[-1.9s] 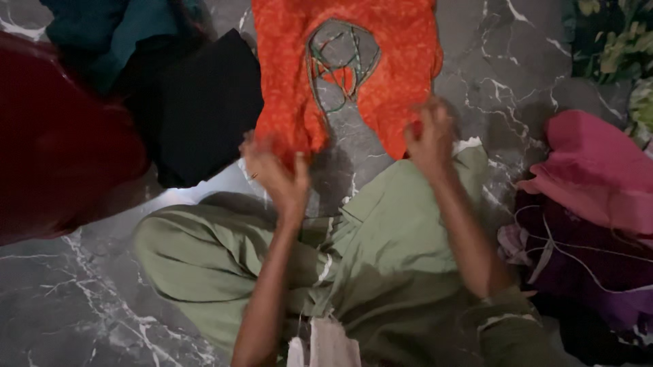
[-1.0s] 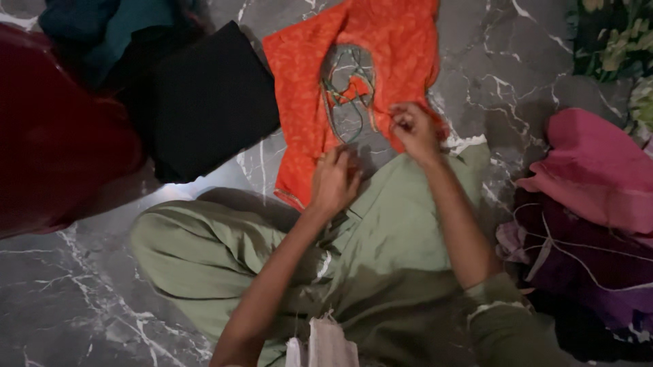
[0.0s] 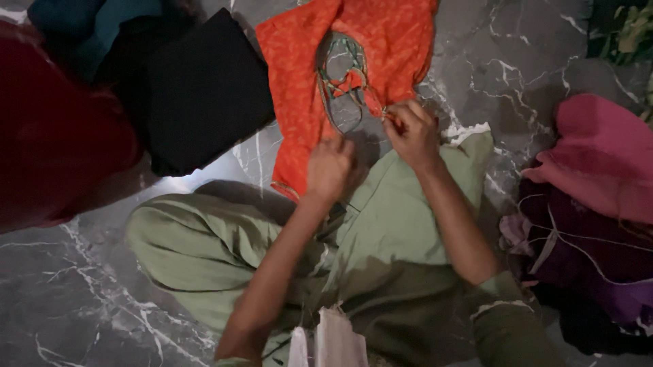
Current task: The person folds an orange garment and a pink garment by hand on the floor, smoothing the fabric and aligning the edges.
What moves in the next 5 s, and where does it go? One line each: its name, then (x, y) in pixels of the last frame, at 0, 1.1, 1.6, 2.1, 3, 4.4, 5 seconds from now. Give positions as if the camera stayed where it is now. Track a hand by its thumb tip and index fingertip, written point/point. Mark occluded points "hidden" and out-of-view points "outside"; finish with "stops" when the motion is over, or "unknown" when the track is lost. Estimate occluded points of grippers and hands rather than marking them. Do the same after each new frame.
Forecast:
orange patterned blouse: (342, 76) (342, 78) (337, 78) (354, 82) (482, 75) (386, 57) (359, 77)
left hand: (360, 163)/(346, 146) (361, 141)/(357, 134) (359, 146)/(359, 137) (314, 124)/(313, 117) (433, 151)/(425, 111) (319, 48)/(312, 27) (326, 134)/(316, 124)
right hand: (388, 119)/(390, 111) (370, 136)/(372, 133) (366, 137)/(368, 134) (418, 75)/(417, 68) (590, 70)/(570, 49) (504, 37)/(495, 33) (435, 100)/(438, 97)

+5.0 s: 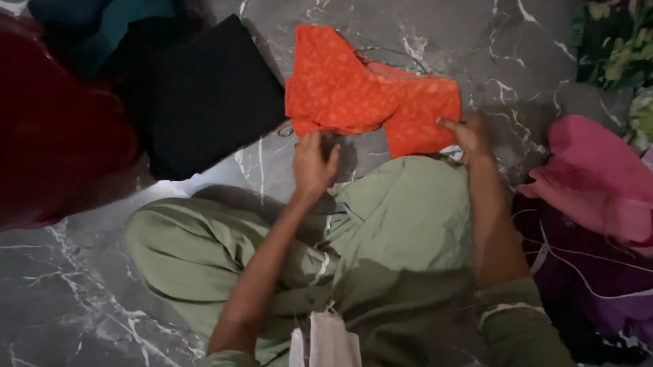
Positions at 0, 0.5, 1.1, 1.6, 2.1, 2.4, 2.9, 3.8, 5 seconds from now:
orange patterned blouse: (369, 97) (374, 101) (381, 102) (387, 101) (382, 105) (383, 103) (365, 97) (359, 130) (395, 89)
left hand: (335, 149)/(326, 138) (301, 101)/(292, 97) (321, 115)/(317, 124) (347, 113)/(342, 105) (342, 122)/(338, 109) (348, 126)/(348, 111) (302, 138)/(296, 134) (260, 144)/(246, 123) (313, 66)/(311, 74)
right hand: (440, 123)/(442, 120) (446, 114)/(453, 108) (461, 114)/(458, 122) (359, 121)/(360, 107) (381, 107)/(379, 105) (368, 123)/(375, 108) (418, 77)/(421, 72) (431, 68)/(433, 74) (502, 83)/(491, 94)

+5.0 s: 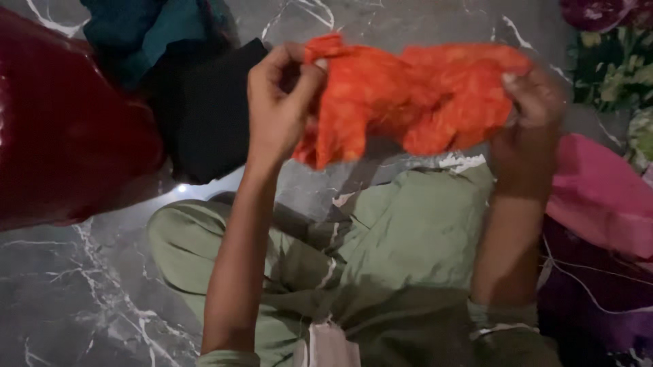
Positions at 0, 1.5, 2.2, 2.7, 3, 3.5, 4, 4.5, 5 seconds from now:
orange patterned blouse: (408, 97) (366, 138) (367, 147) (360, 167) (355, 168) (355, 167) (356, 164) (360, 164) (381, 133)
left hand: (330, 71)/(327, 79) (367, 156)/(358, 155) (374, 192)/(361, 173) (383, 212)/(387, 197) (386, 217)/(390, 206) (387, 219)/(393, 214) (384, 216)/(386, 208) (387, 224)/(391, 221) (368, 156)/(365, 138)
right hand: (514, 95)/(503, 105) (377, 164)/(384, 158) (381, 197)/(379, 188) (388, 114)/(382, 129) (389, 134)/(394, 129) (389, 147)/(408, 149) (411, 149)/(410, 135) (413, 164)/(394, 135) (440, 108)/(433, 97)

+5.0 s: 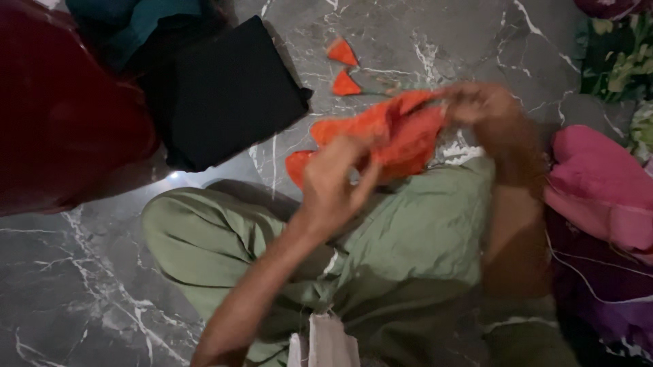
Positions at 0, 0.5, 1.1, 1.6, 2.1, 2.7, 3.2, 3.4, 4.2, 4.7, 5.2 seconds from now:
orange patterned blouse: (388, 138) (436, 22) (433, 75) outside (354, 63) (357, 83) (364, 63) (359, 63) (356, 49) (358, 50) (351, 52)
left hand: (375, 163)/(373, 145) outside outside outside (324, 153)/(330, 140) (325, 49)/(322, 36) outside outside outside outside outside
right hand: (448, 112)/(440, 100) (552, 28)/(555, 14) outside outside (385, 141)/(389, 132) (397, 145)/(400, 124) (388, 123)/(389, 110) (399, 78)/(404, 61) (375, 35)/(380, 6) (377, 31)/(382, 4) (370, 37)/(380, 7)

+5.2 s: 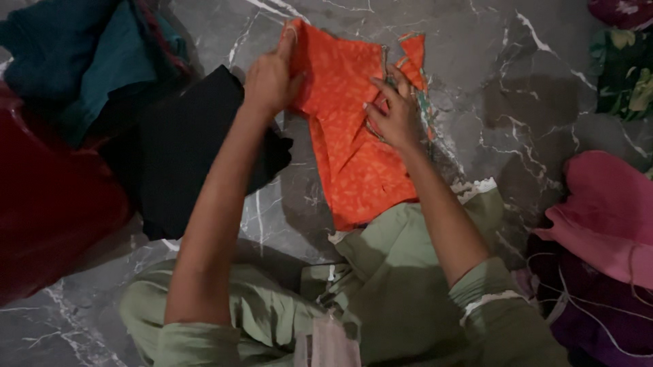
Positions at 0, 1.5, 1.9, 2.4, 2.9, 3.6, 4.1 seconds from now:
orange patterned blouse: (349, 122) (358, 135) (361, 148) (357, 150) stops
left hand: (302, 76)/(290, 28) (355, 175)/(336, 164) (357, 197)/(339, 177) (361, 205)/(339, 183) (348, 213)/(335, 180) (354, 210)/(354, 182) (351, 213)/(349, 188)
right hand: (366, 107)/(372, 80) (435, 178)/(442, 170) (442, 201)/(443, 194) (428, 168)/(428, 163) (430, 159)/(430, 156) (426, 151)/(435, 146) (446, 123)/(442, 125)

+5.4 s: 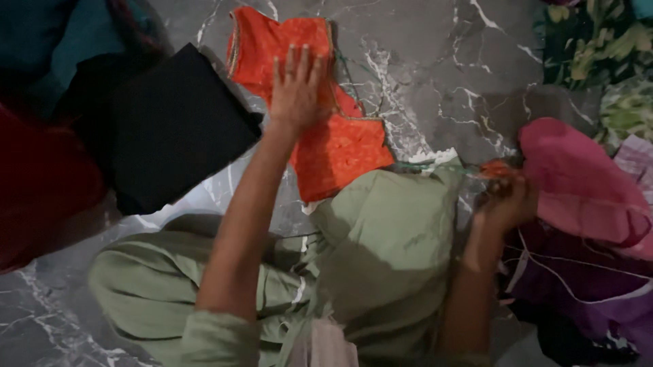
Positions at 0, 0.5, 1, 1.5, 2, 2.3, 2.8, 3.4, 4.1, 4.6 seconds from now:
orange patterned blouse: (321, 110) (316, 99) (316, 94) (336, 120) (311, 114) (310, 115) (313, 118) (316, 114) (317, 99) (316, 95)
left hand: (334, 111)/(316, 54) (322, 90)/(278, 36) (323, 78)/(293, 17) (343, 101)/(319, 58) (384, 181)/(383, 128) (344, 144)/(344, 138) (280, 98)/(243, 71) (258, 77)/(232, 51) (237, 58)/(227, 59) (242, 60)/(219, 58)
right hand: (523, 176)/(522, 177) (541, 204)/(535, 207) (543, 208)/(542, 199) (562, 179)/(582, 174) (368, 137)/(369, 124) (369, 128)/(371, 114) (339, 167)/(337, 146) (337, 166)/(339, 135) (328, 146)/(338, 120) (327, 145)/(330, 142)

